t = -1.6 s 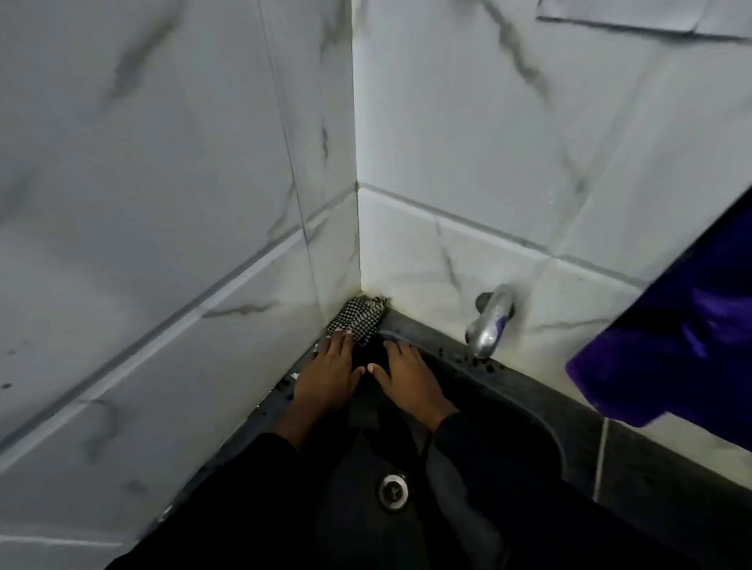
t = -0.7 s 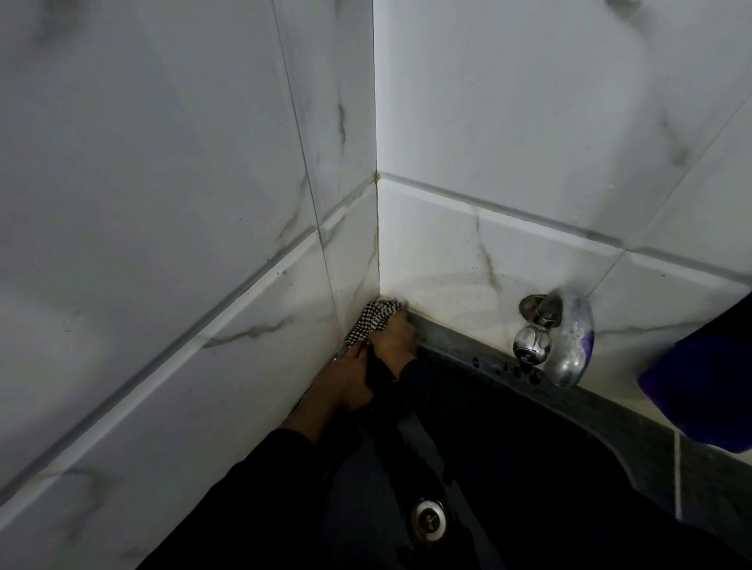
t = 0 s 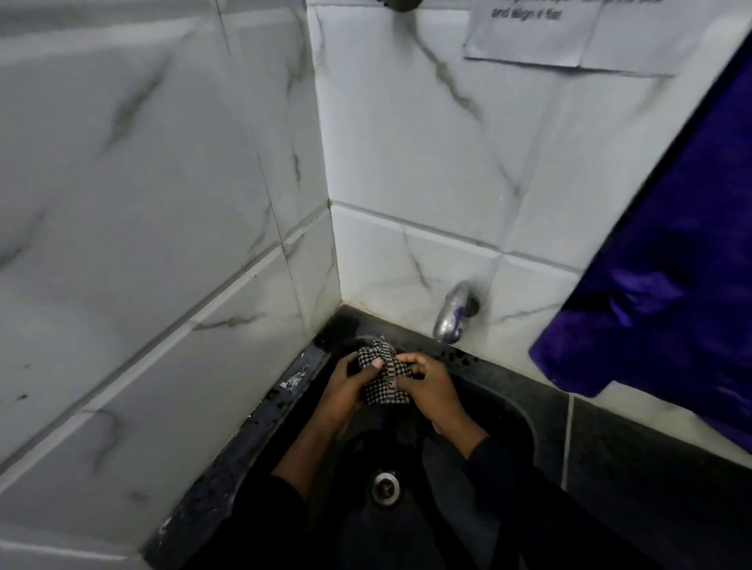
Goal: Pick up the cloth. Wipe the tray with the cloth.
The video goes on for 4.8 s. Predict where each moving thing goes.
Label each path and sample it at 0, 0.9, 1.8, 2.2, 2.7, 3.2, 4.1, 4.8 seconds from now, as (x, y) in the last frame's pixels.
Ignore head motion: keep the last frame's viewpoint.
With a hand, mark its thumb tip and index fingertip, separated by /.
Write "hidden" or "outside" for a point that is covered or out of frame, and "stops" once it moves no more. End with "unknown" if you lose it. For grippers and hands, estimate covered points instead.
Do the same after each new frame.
black and white checkered cloth: (383, 373) outside outside outside outside outside outside outside
left hand: (380, 365)/(374, 356) outside outside outside outside outside outside outside
right hand: (395, 383)/(394, 362) outside outside outside outside outside outside outside

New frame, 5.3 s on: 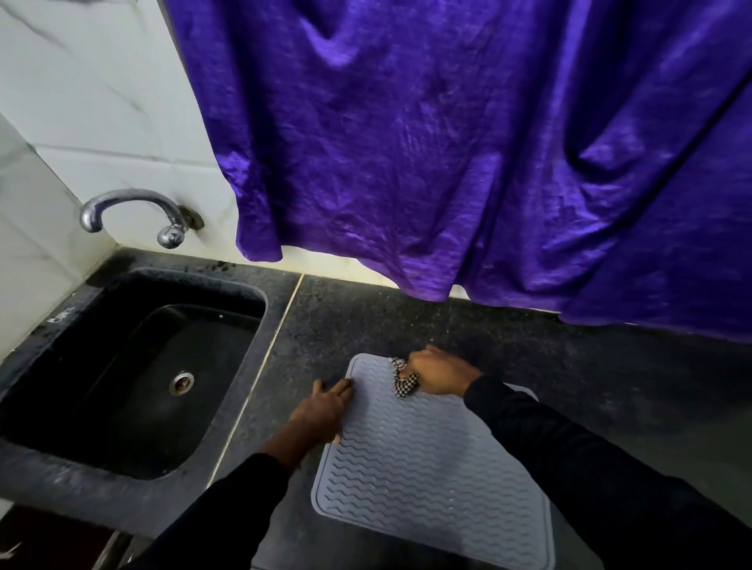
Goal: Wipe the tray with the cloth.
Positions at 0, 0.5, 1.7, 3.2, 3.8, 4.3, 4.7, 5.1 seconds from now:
black and white checkered cloth: (404, 378) (413, 380) (425, 387) (476, 398) (486, 401) (481, 399) (529, 402) (520, 407)
right hand: (417, 379)/(406, 377) (438, 384)/(406, 377) (449, 395)/(420, 387) (504, 406)/(468, 395) (517, 414)/(480, 395) (504, 410)/(475, 395) (546, 416)/(520, 401) (539, 427)/(512, 404)

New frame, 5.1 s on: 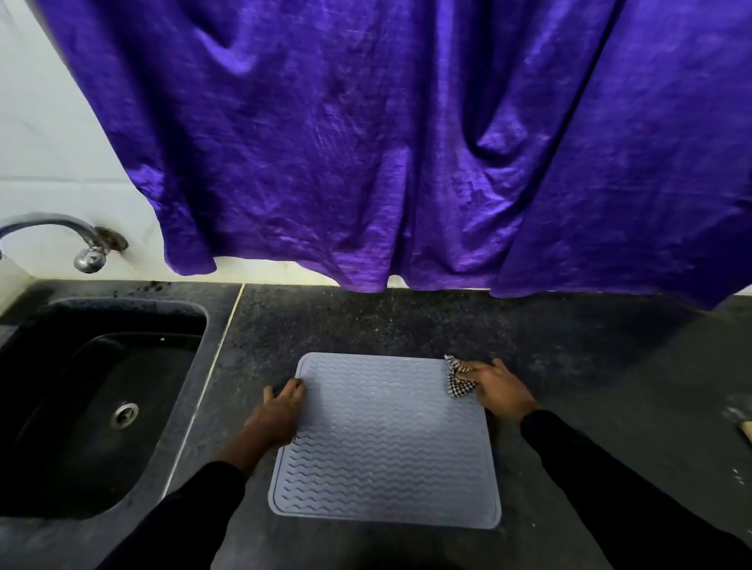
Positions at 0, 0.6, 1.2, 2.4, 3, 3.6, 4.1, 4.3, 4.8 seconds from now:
black and white checkered cloth: (459, 378) (453, 393) (438, 396) (442, 387) (435, 393) (419, 396) (383, 396) (414, 395) (369, 394)
right hand: (477, 394)/(453, 377) (473, 409)/(446, 391) (460, 407)/(434, 392) (463, 394)/(438, 385) (455, 399)/(429, 389) (440, 399)/(410, 387) (409, 405)/(376, 389) (441, 400)/(406, 390) (393, 398)/(362, 386)

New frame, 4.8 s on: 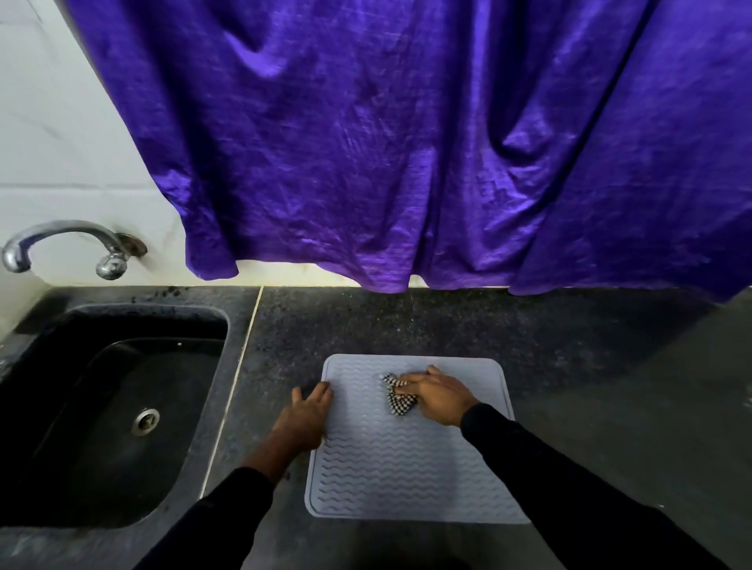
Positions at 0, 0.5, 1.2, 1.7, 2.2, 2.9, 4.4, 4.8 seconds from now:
black and white checkered cloth: (399, 395) (396, 388) (389, 389) (401, 392) (372, 398) (366, 394) (351, 386) (335, 411)
right hand: (424, 398)/(392, 387) (415, 389)/(390, 382) (402, 390)/(381, 382) (414, 395)/(394, 386) (395, 400)/(366, 388) (389, 397)/(359, 387) (364, 389)/(346, 382) (354, 414)/(330, 409)

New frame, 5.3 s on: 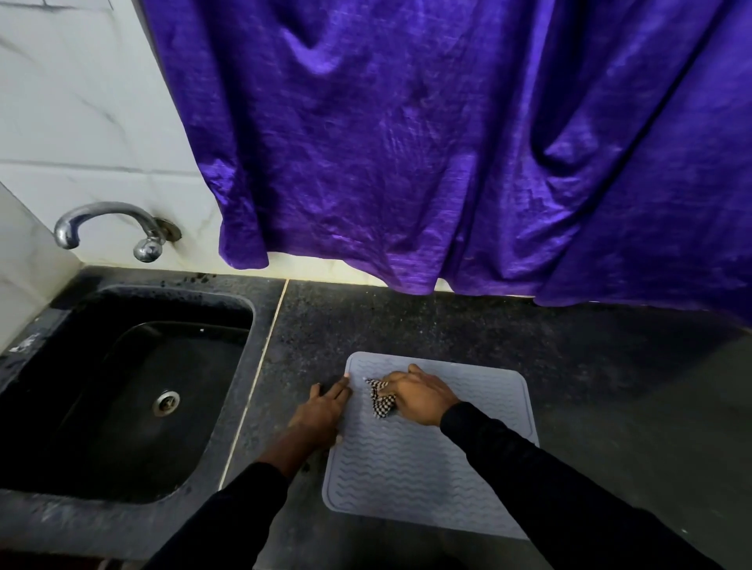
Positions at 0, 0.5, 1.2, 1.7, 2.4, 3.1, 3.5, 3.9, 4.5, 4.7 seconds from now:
black and white checkered cloth: (382, 398) (405, 411) (425, 413) (428, 416) (451, 416) (465, 417) (478, 404) (500, 421) (513, 424) (520, 411)
right hand: (400, 396)/(378, 391) (425, 413)/(398, 405) (444, 413)/(420, 407) (448, 421)/(420, 408) (477, 426)/(444, 413) (492, 428)/(459, 414) (497, 411)/(469, 397) (522, 433)/(490, 413) (539, 433)/(504, 416) (541, 421)/(510, 404)

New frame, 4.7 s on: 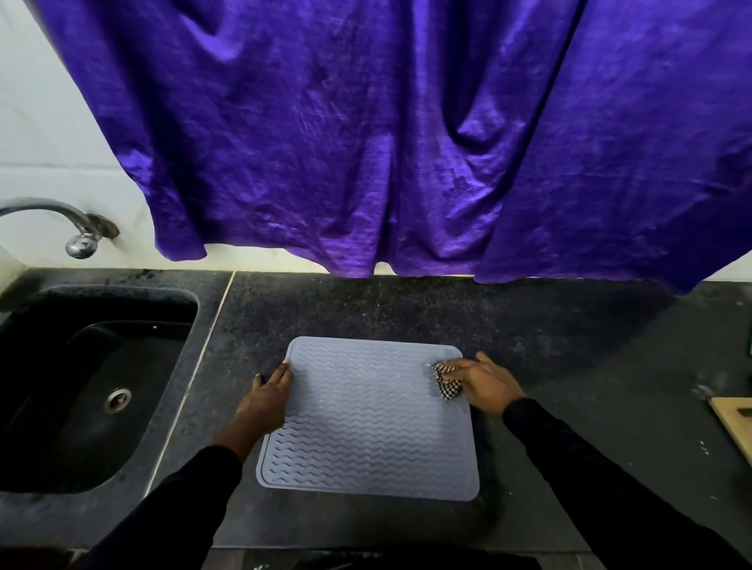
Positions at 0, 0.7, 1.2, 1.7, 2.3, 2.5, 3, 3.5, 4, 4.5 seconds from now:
black and white checkered cloth: (448, 381) (446, 389) (452, 408) (416, 406) (395, 404) (410, 410) (379, 404) (399, 399) (383, 411) (340, 403)
left hand: (278, 408)/(287, 364) (275, 417)/(286, 368) (276, 415)/(287, 368) (282, 410)/(284, 366) (275, 415)/(286, 369) (276, 412)/(286, 369) (275, 413)/(287, 370) (271, 413)/(288, 371) (275, 425)/(285, 376) (275, 422)/(286, 374)
right hand: (466, 389)/(439, 375) (463, 398)/(439, 382) (463, 420)/(443, 404) (434, 416)/(408, 401) (415, 408)/(388, 398) (429, 420)/(401, 404) (397, 408)/(372, 398) (409, 408)/(389, 394) (409, 420)/(376, 405) (357, 408)/(334, 398)

